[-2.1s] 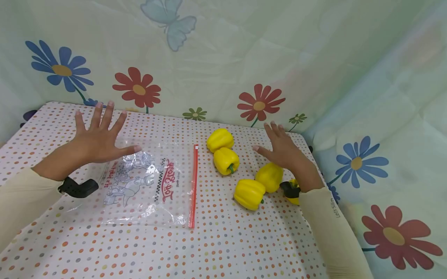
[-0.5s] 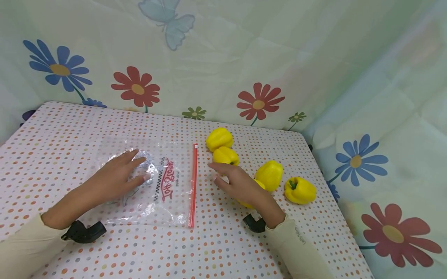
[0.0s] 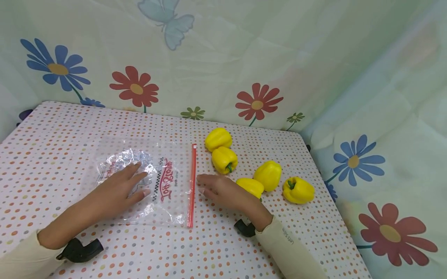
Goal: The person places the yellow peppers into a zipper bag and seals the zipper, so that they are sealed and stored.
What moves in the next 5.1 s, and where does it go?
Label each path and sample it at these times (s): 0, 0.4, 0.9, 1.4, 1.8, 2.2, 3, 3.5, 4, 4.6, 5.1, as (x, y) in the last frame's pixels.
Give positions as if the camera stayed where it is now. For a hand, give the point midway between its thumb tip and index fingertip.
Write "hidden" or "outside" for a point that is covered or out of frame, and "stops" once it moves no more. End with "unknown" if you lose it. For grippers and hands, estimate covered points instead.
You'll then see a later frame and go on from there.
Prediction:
clear zipper bag with red seal: (148, 181) (148, 181) (148, 181) (142, 171) stops
left hand: (158, 183) (158, 197) (162, 201) (168, 199) (169, 199) (170, 201) (170, 200) (170, 200) (166, 199) (173, 195) (176, 200)

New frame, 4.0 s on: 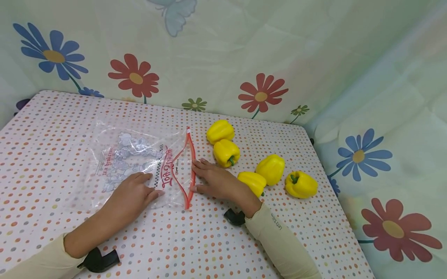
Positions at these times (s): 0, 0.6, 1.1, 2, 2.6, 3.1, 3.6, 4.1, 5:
left hand: (167, 193) (174, 188) (177, 194) (186, 183) (180, 184) (180, 185) stops

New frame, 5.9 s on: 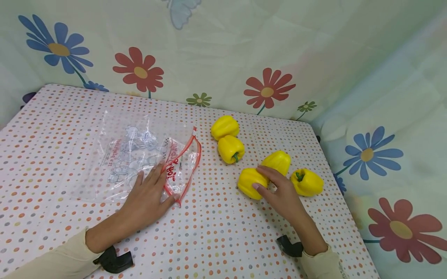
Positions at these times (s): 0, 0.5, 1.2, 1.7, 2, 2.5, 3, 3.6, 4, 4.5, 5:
yellow bell pepper: (252, 184) (252, 184) (240, 174) (224, 161) (214, 157) (199, 154) (193, 152) (188, 151) (186, 151) (184, 151) (183, 152)
right hand: (265, 177) (266, 179) (258, 169) (242, 157) (233, 153) (218, 149) (209, 148) (203, 146) (201, 145) (214, 142) (213, 144)

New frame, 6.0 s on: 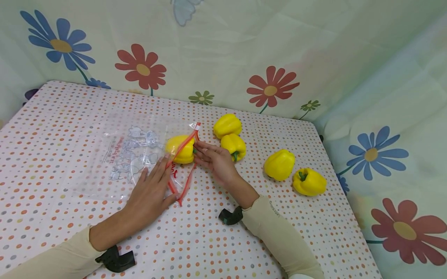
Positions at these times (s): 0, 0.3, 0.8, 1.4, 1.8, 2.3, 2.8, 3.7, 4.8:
yellow bell pepper: (181, 150) (179, 149) (175, 147) (174, 145) (172, 145) (170, 144) (165, 144) stops
right hand: (209, 145) (208, 144) (205, 141) (201, 141) (200, 141) (198, 141) (199, 142) (213, 140) (261, 138)

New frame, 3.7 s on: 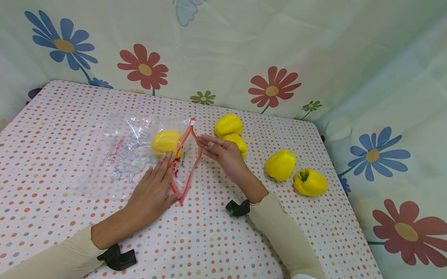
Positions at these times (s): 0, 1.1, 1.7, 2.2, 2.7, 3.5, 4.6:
yellow bell pepper: (237, 144) (237, 144) (234, 148) (233, 148) (232, 150) (223, 147) (199, 151)
right hand: (214, 140) (262, 138) (252, 142) (249, 142) (250, 143) (243, 139) (219, 142)

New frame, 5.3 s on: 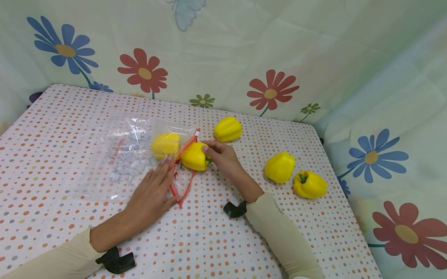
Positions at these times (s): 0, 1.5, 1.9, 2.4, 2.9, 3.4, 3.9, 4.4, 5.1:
yellow bell pepper: (195, 156) (188, 160) (186, 161) (183, 161) (180, 163) stops
right hand: (213, 144) (216, 154) (214, 155) (210, 155) (206, 155) (204, 156) (203, 156) (211, 150) (252, 125)

